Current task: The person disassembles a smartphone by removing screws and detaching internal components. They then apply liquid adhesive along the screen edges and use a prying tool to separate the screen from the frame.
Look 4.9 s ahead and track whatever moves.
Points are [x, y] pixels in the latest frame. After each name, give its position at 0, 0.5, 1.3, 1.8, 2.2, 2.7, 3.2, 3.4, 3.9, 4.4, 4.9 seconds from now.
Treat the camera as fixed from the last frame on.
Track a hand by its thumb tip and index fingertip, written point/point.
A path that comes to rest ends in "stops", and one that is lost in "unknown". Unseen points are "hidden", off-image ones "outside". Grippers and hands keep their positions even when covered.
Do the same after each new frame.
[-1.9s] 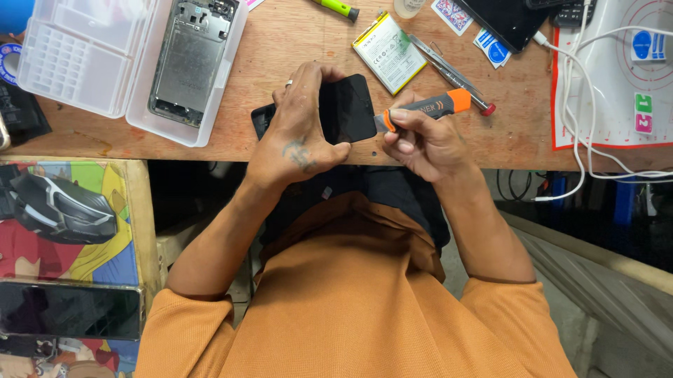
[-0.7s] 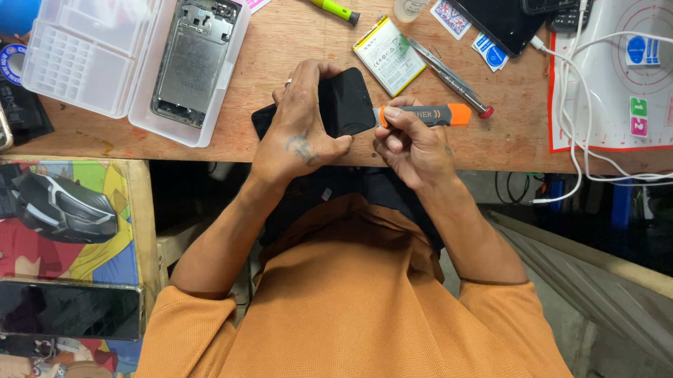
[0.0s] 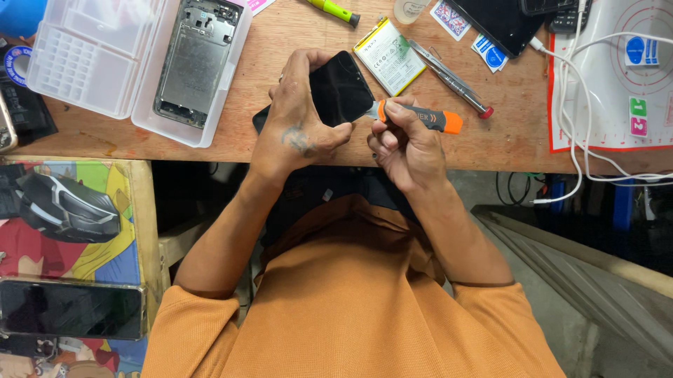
black smartphone: [324, 98] [325, 90] [321, 88] [317, 81] [315, 83] [322, 86] [331, 87] [333, 88] [342, 91] stops
orange and gray prying tool: [415, 117] [407, 115] [415, 113] [459, 115] [540, 85] [486, 83] stops
left hand: [351, 127]/[325, 63] [354, 121]/[320, 55] [345, 113]/[317, 51] [344, 100]/[306, 38] [336, 77]/[293, 32] [343, 82]/[304, 36] [359, 83]/[313, 35] [359, 83]/[311, 37] [363, 83]/[332, 45] [361, 94]/[337, 49] [359, 98]/[334, 49]
right hand: [396, 104]/[395, 104] [386, 109]/[385, 104] [374, 103]/[384, 95] [413, 103]/[422, 89] [530, 84]/[533, 79] [508, 93]/[525, 62] [361, 108]/[345, 65] [359, 103]/[345, 71] [367, 106]/[348, 88] [369, 117]/[348, 100] [366, 117]/[344, 98]

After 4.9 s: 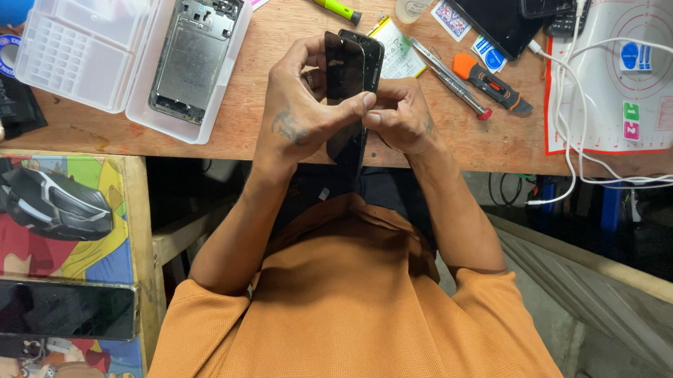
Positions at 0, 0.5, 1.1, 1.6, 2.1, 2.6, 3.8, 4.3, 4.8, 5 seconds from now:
black smartphone: [350, 92] [298, 70] [298, 63] [302, 65] [303, 66] [305, 66] [312, 71] [357, 88] [363, 85] [363, 85]
small needle-tip squeeze bottle: [411, 8] [411, 8] [427, 48] [390, 148] [391, 149] [391, 151] outside stops
left hand: [368, 97]/[343, 46] [333, 54]/[249, 4] [327, 43]/[256, 10] [333, 47]/[264, 13] [333, 51]/[266, 14] [338, 52]/[267, 18] [351, 69]/outside [390, 113]/[350, 21] [384, 111]/[358, 15] [383, 112]/[355, 19]
right hand: [372, 116]/[348, 96] [424, 17]/outside [413, 63]/[428, 40] [377, 159]/[381, 127] [378, 158]/[381, 133] [377, 160]/[380, 133] outside [385, 111]/[359, 32] [389, 104]/[362, 46] [389, 104]/[360, 48]

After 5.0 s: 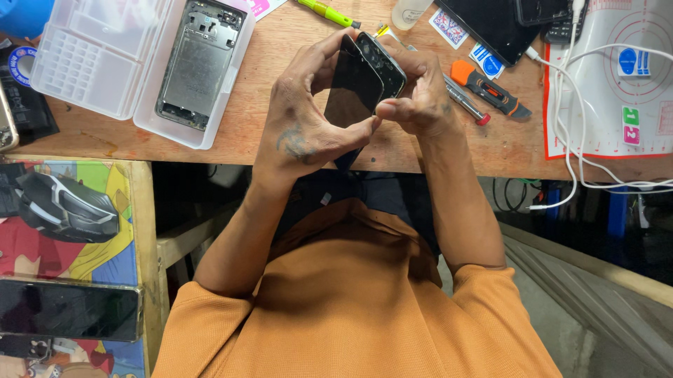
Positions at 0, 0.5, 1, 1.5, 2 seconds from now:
black smartphone: [360, 94] [363, 91] [367, 87] [375, 85] [373, 83]
left hand: [379, 121]/[351, 33] [375, 123]/[352, 33] [369, 130]/[347, 40] [366, 131]/[340, 38] [340, 134]/[309, 39]
right hand: [385, 113]/[358, 59] [385, 111]/[362, 42] [379, 119]/[372, 29] [383, 119]/[379, 26] [396, 111]/[392, 19]

